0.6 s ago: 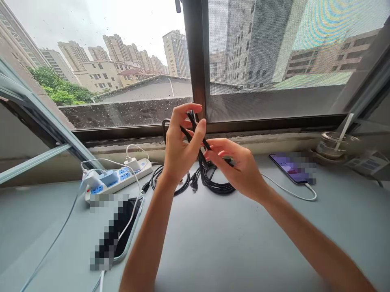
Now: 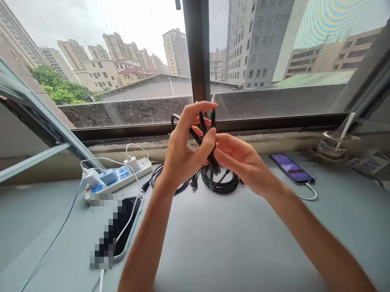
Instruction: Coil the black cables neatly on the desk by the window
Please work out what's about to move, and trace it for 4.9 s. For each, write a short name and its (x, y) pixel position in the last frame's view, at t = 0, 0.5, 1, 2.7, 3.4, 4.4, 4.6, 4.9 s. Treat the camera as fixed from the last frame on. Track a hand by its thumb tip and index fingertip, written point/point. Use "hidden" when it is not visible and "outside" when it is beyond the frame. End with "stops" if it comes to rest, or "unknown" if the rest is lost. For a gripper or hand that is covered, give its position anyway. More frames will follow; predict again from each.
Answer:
black HDMI cable: (204, 142) (212, 129) (228, 139) (269, 120) (253, 149) (281, 128) (272, 137) (267, 123)
left hand: (218, 133)/(222, 110) (183, 118)/(182, 102) (180, 120)/(172, 90) (227, 125)/(229, 155) (215, 125)/(204, 161) (240, 154)/(246, 180) (253, 165)/(268, 193) (244, 148)/(256, 145)
right hand: (214, 150)/(207, 143) (300, 100)/(299, 94) (366, 67)/(331, 71) unknown

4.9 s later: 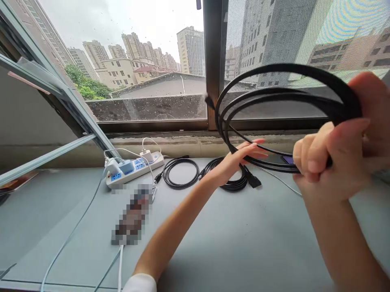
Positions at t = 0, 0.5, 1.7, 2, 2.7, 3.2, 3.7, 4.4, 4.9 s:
black HDMI cable: (283, 120) (247, 120) (241, 146) (239, 148) (226, 145) (227, 146) (231, 150) (232, 166) (231, 169)
left hand: (257, 145)/(269, 143) (233, 125)/(236, 124) (234, 129)/(215, 147) (240, 135)/(215, 148) (224, 132)/(208, 146) (223, 131)/(207, 146) (226, 135)/(208, 147) (223, 155)/(223, 157) (218, 160)/(220, 156)
right hand: (341, 120)/(343, 82) (273, 113)/(278, 96) (256, 122)/(248, 117) (247, 128)/(249, 115) (238, 139)/(238, 142) (240, 137)/(241, 154) (239, 136)/(236, 116) (237, 150)/(229, 144) (239, 160)/(231, 153)

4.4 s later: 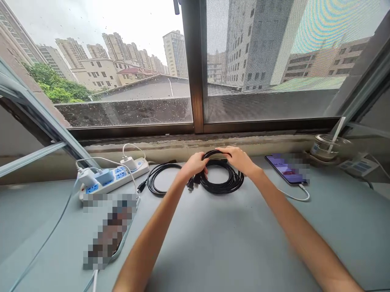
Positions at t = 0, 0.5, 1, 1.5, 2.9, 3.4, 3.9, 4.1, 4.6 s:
left hand: (210, 160)/(210, 161) (206, 165)/(208, 160) (228, 168)/(229, 168) (235, 176)/(233, 168) (241, 179)/(236, 178) (261, 250)/(257, 241) (78, 265)/(88, 241) (95, 251)/(105, 234) (95, 253)/(106, 236)
right hand: (223, 154)/(215, 148) (227, 164)/(218, 158) (228, 165)/(222, 159) (230, 173)/(233, 164) (230, 164)/(227, 162) (233, 158)/(233, 162) (236, 160)/(233, 164) stops

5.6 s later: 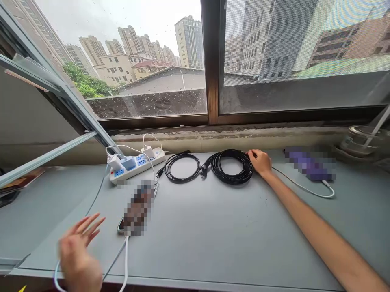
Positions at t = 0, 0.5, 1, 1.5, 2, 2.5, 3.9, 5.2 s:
black HDMI cable: (182, 167) (182, 167) (179, 165) (175, 158) (175, 163) (171, 149) (216, 135) (240, 150)
right hand: (250, 151)/(246, 155) (246, 150)/(245, 155) (238, 151)/(238, 151) (235, 153)/(233, 152) (235, 142)/(231, 142) (235, 138)/(230, 139) (301, 95)/(285, 94) (266, 123)/(248, 123)

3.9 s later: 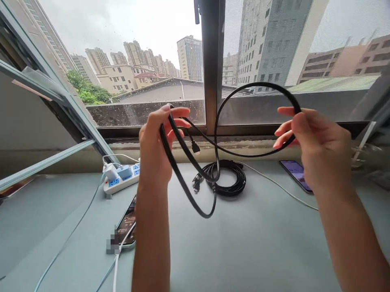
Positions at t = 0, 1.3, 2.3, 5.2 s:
black HDMI cable: (216, 150) (240, 166) (233, 121) (204, 149)
left hand: (169, 109)/(184, 114) (240, 118)/(243, 138) (123, 121)/(131, 118) (118, 110)/(123, 93)
right hand: (293, 116)/(279, 114) (263, 140)/(247, 140) (382, 89)/(365, 89) (270, 191)/(232, 200)

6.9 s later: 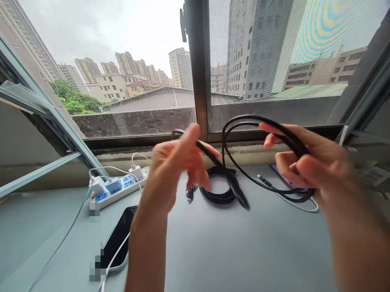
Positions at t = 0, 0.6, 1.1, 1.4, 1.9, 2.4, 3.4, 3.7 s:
black HDMI cable: (250, 158) (255, 181) (246, 159) (263, 151) (265, 145) (239, 134) (233, 169) (233, 169)
left hand: (198, 124)/(208, 166) (242, 167)/(229, 135) (214, 134)/(204, 167) (231, 146)/(230, 169) (254, 162)/(265, 195) (215, 139)/(221, 139) (217, 141)/(215, 159) (219, 145)/(215, 158)
right hand: (284, 159)/(267, 126) (255, 160)/(248, 147) (254, 142)/(255, 127) (284, 132)/(277, 122) (288, 154)/(295, 126) (251, 138)/(259, 119) (240, 145)/(229, 141) (235, 149)/(231, 133)

